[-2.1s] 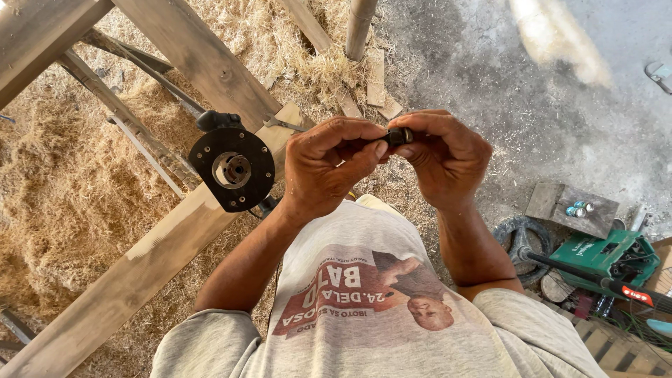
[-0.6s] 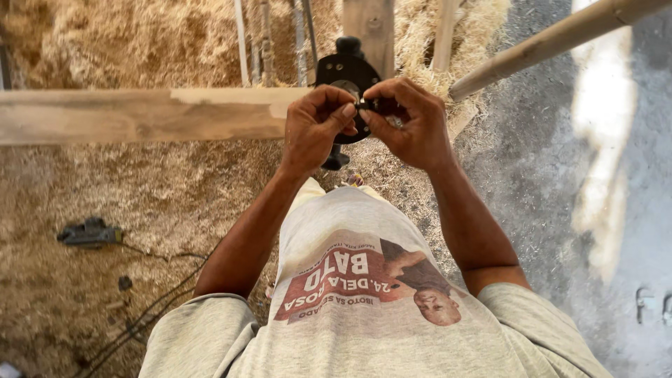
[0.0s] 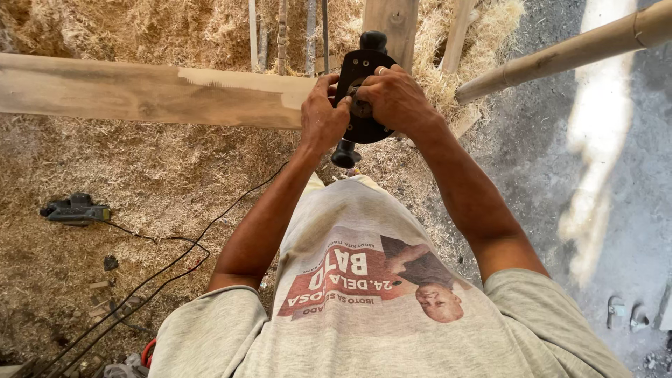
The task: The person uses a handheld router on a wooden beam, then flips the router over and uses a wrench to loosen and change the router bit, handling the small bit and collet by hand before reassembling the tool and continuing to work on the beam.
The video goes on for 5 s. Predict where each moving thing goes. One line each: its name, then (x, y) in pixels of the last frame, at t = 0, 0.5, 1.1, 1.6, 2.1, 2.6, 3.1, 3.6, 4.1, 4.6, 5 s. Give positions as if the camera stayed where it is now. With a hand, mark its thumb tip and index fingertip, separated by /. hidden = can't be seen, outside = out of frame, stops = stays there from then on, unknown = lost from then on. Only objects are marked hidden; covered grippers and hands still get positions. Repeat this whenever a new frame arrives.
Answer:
left hand: (348, 99)/(338, 78) (347, 84)/(346, 88) (362, 78)/(347, 106) (350, 96)/(344, 103) (343, 93)/(338, 99) (340, 92)/(331, 99) (340, 92)/(333, 100) (343, 93)/(338, 98) (345, 97)/(341, 103) stops
right hand: (365, 100)/(365, 103) (370, 97)/(364, 96) (374, 109)/(373, 105) (393, 82)/(385, 78) (372, 119)/(365, 112) (350, 113)/(352, 94) (352, 113)/(356, 98) (362, 111)/(365, 96) (367, 117)/(369, 110) (353, 119)/(355, 112) (350, 107)/(360, 89)

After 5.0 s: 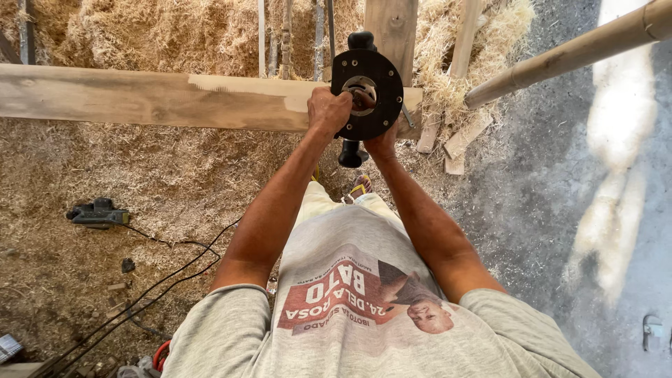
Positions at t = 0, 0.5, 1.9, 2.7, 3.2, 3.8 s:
small router bit: (358, 97) (358, 98) (357, 98) (354, 100) (356, 105) (356, 110)
flat metal wrench: (407, 116) (407, 116) (422, 110) (415, 86) (411, 89) (409, 92)
right hand: (355, 108)/(364, 91) (357, 108)/(359, 90) (423, 116)/(417, 121) (425, 79)/(418, 85) (431, 86)/(427, 95) (421, 91)/(421, 97)

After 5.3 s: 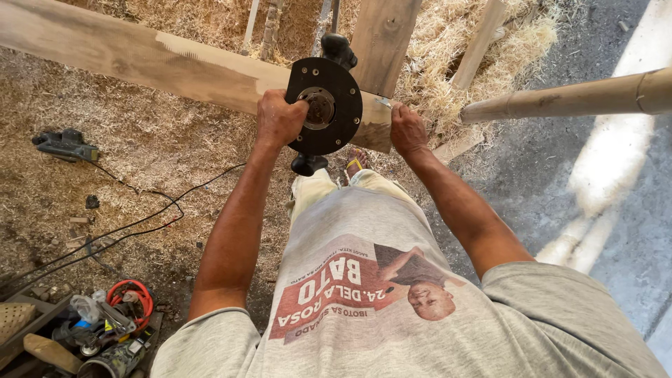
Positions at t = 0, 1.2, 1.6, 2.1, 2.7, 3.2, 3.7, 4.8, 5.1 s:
black plunge router: (322, 106) (324, 108) (323, 106) (318, 102) (326, 101) (337, 103) stops
small router bit: (316, 108) (318, 111) (317, 108) (313, 103) (319, 103) (329, 104) stops
flat metal wrench: (385, 103) (399, 99) (399, 97) (399, 96) hidden hidden hidden (388, 95) (385, 95)
right hand: (397, 108)/(395, 94) (407, 91)/(401, 104) (404, 96)/(401, 93) (411, 95)/(409, 104) (391, 80)/(398, 94) (400, 94)/(397, 98) (382, 103)/(382, 91) (390, 84)/(384, 89) (387, 86)/(382, 85)

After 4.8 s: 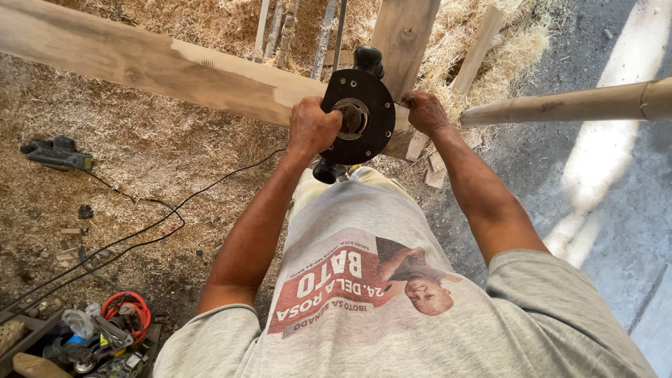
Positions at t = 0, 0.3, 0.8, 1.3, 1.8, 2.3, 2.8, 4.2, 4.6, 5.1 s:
flat metal wrench: (401, 104) (399, 104) (400, 106) (399, 95) (397, 85) (392, 87) (448, 92) (385, 140) (357, 172) (354, 165)
left hand: (336, 112)/(335, 113) (335, 110)/(333, 111) (335, 110)/(333, 112) (333, 112)/(332, 113) (330, 115)/(328, 117) (326, 115)/(325, 115) (329, 114)/(327, 114) (328, 106)/(329, 107) (327, 106)/(323, 105) (330, 106)/(332, 107)
right hand: (403, 93)/(397, 98) (401, 95)/(396, 94) (401, 100)/(393, 97) (396, 89)/(393, 93) (393, 89)/(392, 94) (389, 90)/(390, 98) (439, 89)/(431, 87) (391, 148)/(386, 138) (360, 167)/(358, 163) (358, 158)/(353, 152)

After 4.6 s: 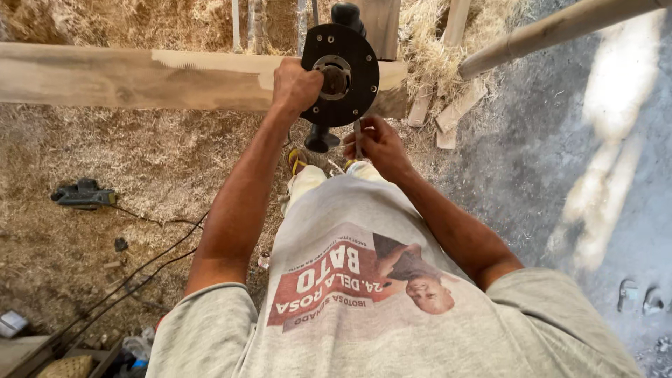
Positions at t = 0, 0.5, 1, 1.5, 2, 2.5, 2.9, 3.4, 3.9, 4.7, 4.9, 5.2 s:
black plunge router: (338, 77) (340, 75) (339, 76) (338, 76) (336, 79) (339, 78) (342, 78) (347, 79) (349, 80) (352, 78) (350, 81) (342, 82)
small router bit: (331, 79) (333, 78) (332, 78) (331, 79) (329, 81) (332, 82) (334, 82) (340, 82) (342, 84) (346, 81) (342, 83) (335, 84)
flat metal wrench: (358, 138) (354, 131) (383, 82) (376, 62) (378, 60) (385, 82) (381, 101) (355, 87) (354, 90) (396, 84) (393, 68) (345, 78)
left hand: (313, 77)/(310, 79) (316, 76)/(319, 78) (315, 78)/(316, 77) (315, 79)/(315, 77) (312, 79)/(314, 78) (316, 78)/(319, 79) (319, 78)/(320, 78) (324, 78)/(325, 78) (325, 81)/(323, 79) (330, 79)/(331, 80) (326, 81)/(329, 83) (320, 81)/(320, 80)
right hand: (360, 132)/(357, 129) (356, 123)/(349, 119) (386, 80)/(383, 81) (379, 60)/(366, 66) (371, 59)/(361, 63) (380, 86)/(374, 86) (360, 99)/(364, 72) (364, 104)/(382, 85) (359, 98)/(381, 85) (393, 78)/(396, 76) (391, 72)/(386, 67) (378, 54)/(371, 53)

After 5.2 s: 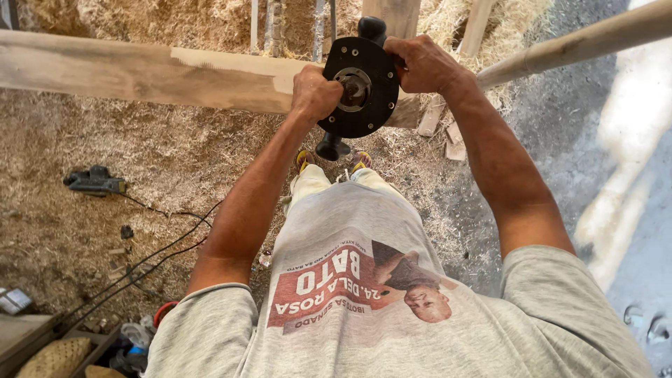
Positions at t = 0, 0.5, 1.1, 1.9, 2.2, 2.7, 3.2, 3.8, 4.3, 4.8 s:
black plunge router: (358, 88) (348, 89) (342, 91) (345, 89) (347, 87) (352, 84) (358, 86) (364, 84) (375, 88) (388, 80)
small router bit: (351, 90) (338, 91) (334, 94) (337, 91) (339, 89) (344, 86) (349, 88) (355, 86) (366, 89) (380, 80)
flat metal wrench: (361, 84) (348, 86) (344, 89) (350, 91) (353, 91) (357, 87) (363, 90) hidden hidden (392, 83)
left hand: (336, 86)/(336, 85) (325, 89)/(324, 88) (322, 92)/(322, 91) (322, 89)/(323, 85) (324, 88)/(327, 86) (326, 83)/(330, 82) (333, 84)/(335, 84) (340, 79)/(339, 76) (350, 85)/(350, 85) (364, 73)/(361, 73)
right hand: (396, 63)/(389, 61) (384, 64)/(375, 60) (378, 129)/(365, 67) (359, 106)/(375, 82) (360, 102)/(378, 91) (359, 98)/(379, 79) (364, 98)/(384, 93) (364, 92)/(393, 80) (382, 99)/(401, 92) (406, 96)/(420, 75)

